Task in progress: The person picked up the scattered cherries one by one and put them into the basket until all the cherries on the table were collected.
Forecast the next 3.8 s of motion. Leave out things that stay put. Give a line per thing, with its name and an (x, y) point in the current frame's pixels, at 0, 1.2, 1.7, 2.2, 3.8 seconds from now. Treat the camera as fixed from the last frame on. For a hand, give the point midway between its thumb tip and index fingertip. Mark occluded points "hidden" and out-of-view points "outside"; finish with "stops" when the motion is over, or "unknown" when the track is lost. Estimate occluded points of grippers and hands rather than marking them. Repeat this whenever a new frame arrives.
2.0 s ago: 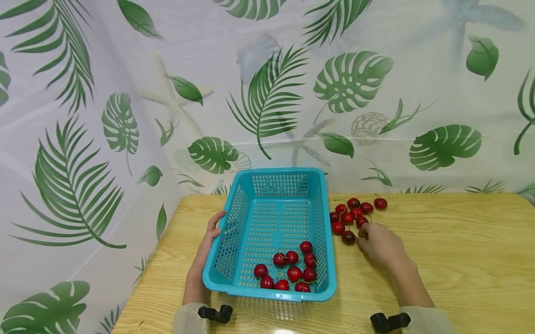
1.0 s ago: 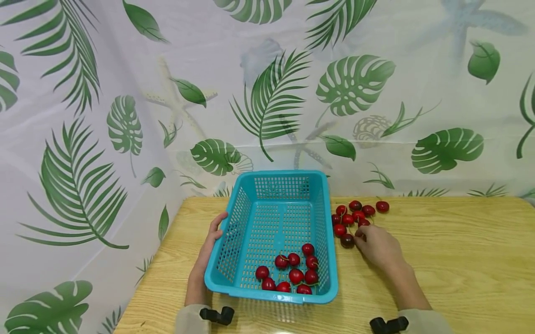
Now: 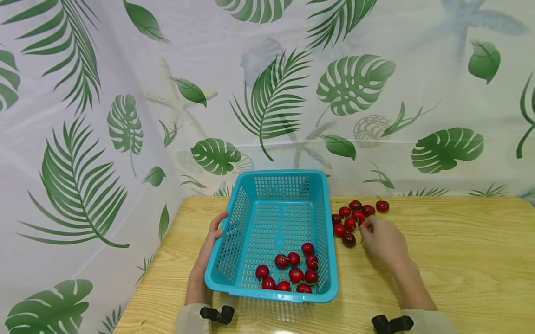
red cherry: (350, 224) (326, 213) (312, 241) (311, 239) (305, 236)
right hand: (363, 225) (325, 221) (318, 235) (317, 243) (375, 248)

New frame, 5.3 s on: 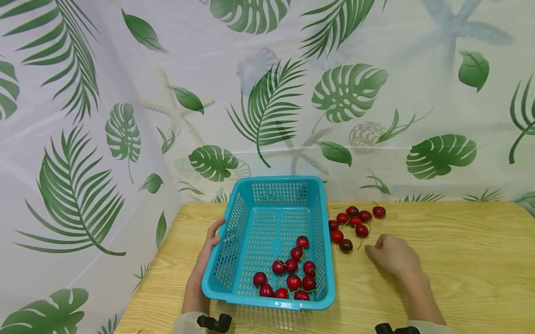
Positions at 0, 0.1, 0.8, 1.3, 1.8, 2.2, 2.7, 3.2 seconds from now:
red cherry: (362, 231) (362, 231) (364, 230) (360, 234) (362, 225) (353, 211) (308, 218) (259, 246)
right hand: (371, 246) (368, 245) (375, 245) (376, 247) (378, 242) (369, 228) (331, 228) (293, 243)

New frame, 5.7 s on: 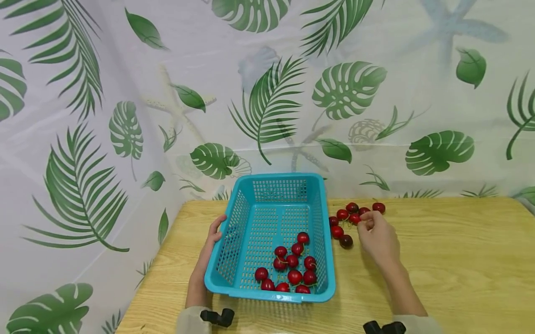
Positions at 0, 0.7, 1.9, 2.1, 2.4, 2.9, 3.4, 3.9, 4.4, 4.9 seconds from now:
dark red cherry: (346, 241) (346, 241) (348, 242) (351, 242) (353, 242) (357, 247) (359, 247) (359, 246) (358, 235) (356, 217)
right hand: (361, 217) (352, 229) (344, 236) (348, 237) (351, 236) (360, 232) (370, 241) (376, 242) (377, 240) (376, 222)

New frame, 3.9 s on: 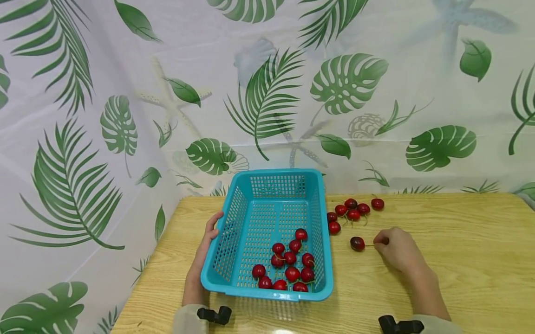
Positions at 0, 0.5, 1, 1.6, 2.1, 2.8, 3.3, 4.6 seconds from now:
dark red cherry: (357, 243) (357, 232) (355, 214) (300, 224) (280, 251) (276, 273) (276, 232) (306, 210)
right hand: (374, 239) (376, 237) (374, 219) (327, 224) (302, 240) (297, 253) (293, 256) (318, 215)

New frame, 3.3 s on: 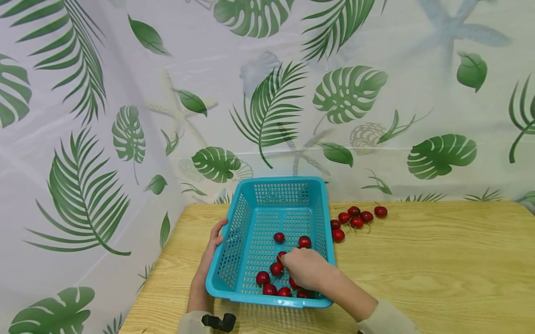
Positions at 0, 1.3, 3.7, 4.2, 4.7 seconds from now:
dark red cherry: (279, 238) (309, 216) stops
right hand: (296, 263) (321, 221) (350, 229) (352, 229) (359, 219)

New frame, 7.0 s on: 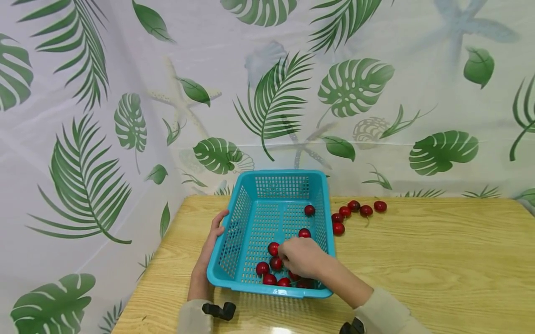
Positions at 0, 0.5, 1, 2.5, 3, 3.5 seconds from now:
red cherry: (274, 249) (275, 247) (287, 238) (286, 243) stops
right hand: (294, 254) (300, 242) (301, 243) (297, 226) (354, 209) (331, 219)

